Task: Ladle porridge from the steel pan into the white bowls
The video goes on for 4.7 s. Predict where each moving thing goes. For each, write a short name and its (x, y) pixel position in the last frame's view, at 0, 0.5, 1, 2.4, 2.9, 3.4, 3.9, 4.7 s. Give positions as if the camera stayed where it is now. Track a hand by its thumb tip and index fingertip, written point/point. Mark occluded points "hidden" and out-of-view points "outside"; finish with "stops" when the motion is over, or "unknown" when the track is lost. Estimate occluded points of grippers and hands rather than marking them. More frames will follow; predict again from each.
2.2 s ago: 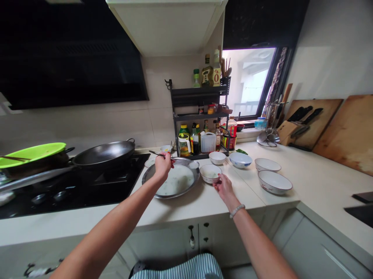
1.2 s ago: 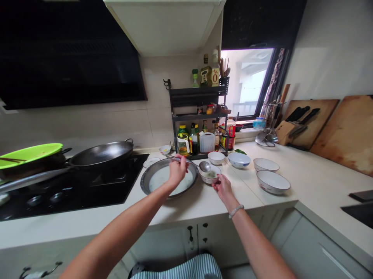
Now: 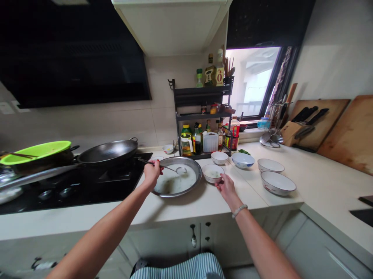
steel ladle: (167, 167) (166, 166) (166, 166) (188, 157) (204, 166) (177, 162) (165, 172) (165, 168)
left hand: (159, 160)/(159, 164) (158, 159)/(159, 162) (159, 159)/(159, 162) (182, 150)/(183, 152) (206, 167)/(204, 170) (170, 155)/(168, 159) (162, 165)/(161, 170) (157, 161)/(157, 165)

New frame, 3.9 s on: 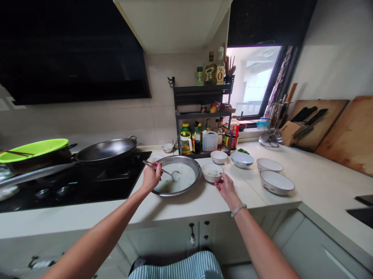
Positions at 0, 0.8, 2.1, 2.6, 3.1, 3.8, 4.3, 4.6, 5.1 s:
steel ladle: (164, 170) (164, 167) (168, 164) (186, 157) (203, 165) (166, 168) (164, 172) (164, 169) (164, 168)
left hand: (162, 164)/(160, 169) (156, 160)/(156, 164) (161, 156)/(160, 159) (181, 149)/(180, 153) (204, 166)/(202, 169) (163, 161)/(160, 166) (157, 163)/(155, 167) (155, 162)/(154, 165) (156, 160)/(155, 163)

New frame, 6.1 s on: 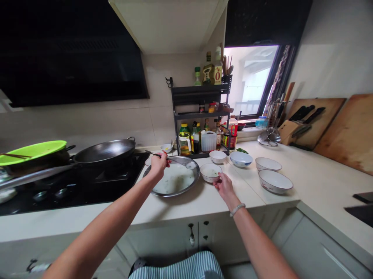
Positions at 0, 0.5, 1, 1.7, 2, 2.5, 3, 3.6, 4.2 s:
steel ladle: (173, 160) (198, 162) (185, 159) (163, 171) (161, 169) (162, 168) (163, 168) (167, 164) (194, 162)
left hand: (167, 153)/(165, 155) (196, 156)/(196, 160) (178, 153)/(177, 156) (160, 164)/(159, 169) (154, 162)/(153, 166) (154, 161)/(152, 165) (155, 161)/(154, 164) (160, 157)/(159, 160) (188, 154)/(188, 159)

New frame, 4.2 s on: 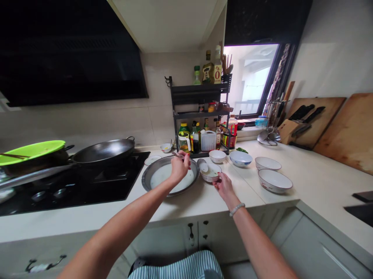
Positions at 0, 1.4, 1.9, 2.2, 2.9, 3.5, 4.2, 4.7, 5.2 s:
steel ladle: (193, 161) (160, 175) (160, 177) (161, 176) (162, 172) (166, 169) (196, 164) (184, 163) (164, 175)
left hand: (188, 154)/(188, 158) (156, 171)/(157, 173) (155, 171)/(154, 174) (153, 171)/(153, 172) (155, 168)/(154, 169) (158, 164)/(158, 165) (194, 160)/(194, 163) (174, 159)/(176, 160) (163, 169)/(162, 173)

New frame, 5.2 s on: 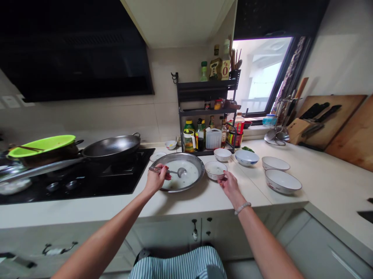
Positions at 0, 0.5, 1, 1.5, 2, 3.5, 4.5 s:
steel ladle: (170, 171) (166, 169) (167, 167) (169, 167) (182, 160) (169, 176) (165, 175)
left hand: (168, 165)/(168, 169) (159, 163)/(159, 165) (160, 163)/(160, 164) (162, 162)/(162, 163) (174, 154)/(174, 155) (166, 172)/(166, 176) (158, 171)/(159, 172)

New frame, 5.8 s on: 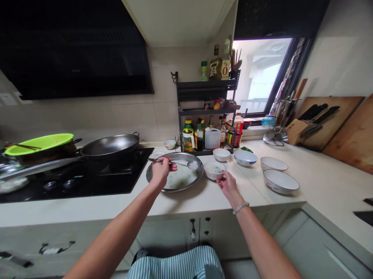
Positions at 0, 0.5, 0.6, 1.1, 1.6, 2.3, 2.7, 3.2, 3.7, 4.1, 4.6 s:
steel ladle: (177, 163) (197, 161) (201, 163) (189, 161) (174, 172) (168, 172) (168, 171) (168, 171) (168, 163) (177, 160) (197, 161)
left hand: (169, 158)/(170, 160) (192, 154)/(193, 157) (197, 158)/(198, 162) (182, 157)/(183, 161) (170, 167)/(170, 171) (160, 168)/(161, 169) (160, 167)/(161, 169) (160, 167)/(161, 169) (159, 158)/(160, 160) (170, 155)/(171, 156) (192, 155)/(192, 158)

